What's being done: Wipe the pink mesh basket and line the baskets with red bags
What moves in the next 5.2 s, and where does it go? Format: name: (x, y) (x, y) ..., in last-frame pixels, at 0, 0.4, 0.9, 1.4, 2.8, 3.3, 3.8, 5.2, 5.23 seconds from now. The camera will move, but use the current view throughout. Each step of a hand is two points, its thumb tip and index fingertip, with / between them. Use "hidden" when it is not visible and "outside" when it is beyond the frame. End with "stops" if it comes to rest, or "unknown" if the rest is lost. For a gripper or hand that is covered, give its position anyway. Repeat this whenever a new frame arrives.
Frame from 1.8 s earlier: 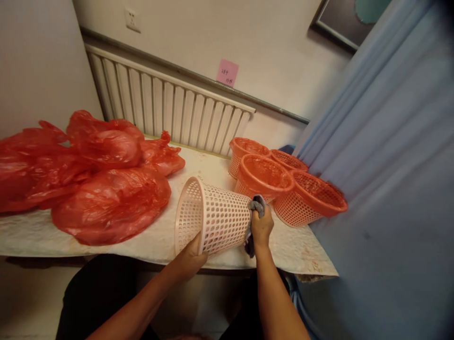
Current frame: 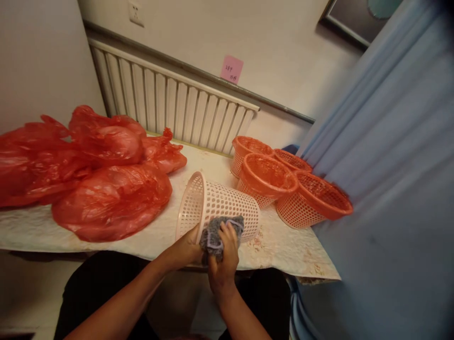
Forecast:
pink mesh basket: (215, 212) (213, 215) (214, 214) (214, 213) (214, 214) (207, 220) hidden (211, 237) (210, 239)
gray cleaning cloth: (220, 235) (223, 215) (232, 205) (235, 231) (243, 227) (219, 219) (231, 234) (276, 230) (277, 231)
left hand: (212, 246)/(220, 221) (209, 253)/(218, 236) (210, 248)/(219, 225) (211, 246)/(221, 224) (210, 250)/(219, 229) (210, 269)/(221, 244) unknown
right hand: (218, 247)/(222, 229) (213, 220)/(210, 202) (232, 208)/(231, 193) (233, 240)/(239, 224) (241, 235)/(247, 219) (219, 233)/(219, 207) (227, 243)/(230, 222) (277, 222)/(281, 218) (280, 222)/(283, 219)

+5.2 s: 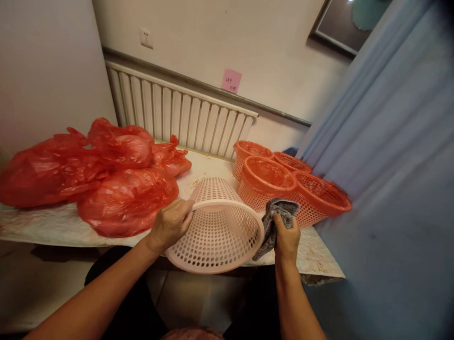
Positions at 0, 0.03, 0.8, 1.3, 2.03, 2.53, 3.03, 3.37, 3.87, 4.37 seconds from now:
pink mesh basket: (216, 227) (214, 229) (216, 218) (218, 219) (203, 215) (207, 216) (210, 216) (214, 215) (214, 212) (215, 211)
gray cleaning cloth: (275, 222) (275, 223) (237, 213) (258, 239) (221, 201) (246, 235) (248, 238) (239, 254) (222, 223) (195, 235)
left hand: (190, 211)/(194, 211) (191, 211)/(195, 212) (209, 218)/(211, 221) (197, 223)/(203, 219) (182, 217)/(193, 204) (173, 225)/(182, 207) (179, 248)/(178, 239) (188, 250)/(187, 241) (188, 253)/(191, 244) (192, 255)/(198, 242)
right hand: (275, 214)/(279, 212) (278, 214)/(281, 212) (238, 219)/(233, 205) (252, 233)/(258, 232) (221, 200)/(215, 194) (241, 228)/(246, 226) (246, 231)/(253, 229) (239, 243)/(247, 237) (232, 209)/(236, 201) (197, 232)/(193, 224)

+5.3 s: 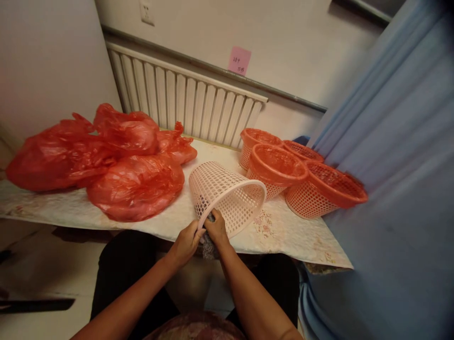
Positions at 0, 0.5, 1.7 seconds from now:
pink mesh basket: (224, 198) (230, 202) (236, 205)
gray cleaning cloth: (209, 236) (225, 220) (224, 226)
left hand: (203, 228)/(201, 233) (213, 214)/(209, 221) (215, 223)/(214, 227)
right hand: (207, 219)/(205, 207) (224, 221)/(220, 213) (231, 223)/(228, 217)

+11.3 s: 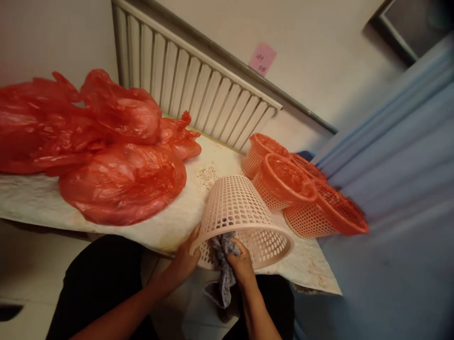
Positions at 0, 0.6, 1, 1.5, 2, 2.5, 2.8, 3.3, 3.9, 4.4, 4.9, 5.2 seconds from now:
pink mesh basket: (240, 225) (236, 221) (233, 221) (234, 223) (232, 222) (234, 226) (239, 235) (235, 226) (238, 233) (234, 227) (225, 229) (228, 230)
gray cleaning cloth: hidden (295, 255) (317, 234) (261, 219) (281, 221) (283, 239) (267, 217) (273, 239) (268, 216) (272, 242) (272, 236) (259, 226)
left hand: (196, 250)/(202, 222) (200, 242)/(202, 215) (200, 243)/(204, 215) (199, 246)/(206, 218) (196, 248)/(200, 221) (202, 241)/(193, 219) (215, 225)/(224, 204) (202, 230)/(219, 210) (211, 224)/(223, 205) (198, 229)/(216, 211) (187, 226)/(193, 206) (195, 231)/(211, 212)

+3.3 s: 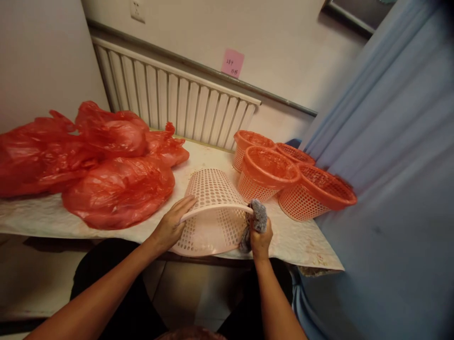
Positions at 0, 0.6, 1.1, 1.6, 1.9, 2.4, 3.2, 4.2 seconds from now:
pink mesh basket: (214, 212) (216, 218) (214, 214) (204, 216) (208, 217) (209, 216) (208, 209) (213, 208)
gray cleaning cloth: (255, 221) (239, 198) (255, 224) (249, 217) (230, 208) (253, 234) (231, 196) (236, 191)
left hand: (183, 219)/(197, 200) (189, 213)/(200, 195) (180, 219)/(194, 202) (170, 217)/(175, 201) (176, 220)/(190, 203) (175, 226)/(185, 209) (183, 205)/(193, 191) (188, 204)/(197, 189)
right hand: (252, 220)/(255, 216) (250, 205)/(245, 202) (251, 222)/(255, 217) (249, 218)/(248, 216) (240, 212)/(237, 210) (247, 232)/(254, 226) (241, 201)/(238, 198) (247, 196)/(244, 195)

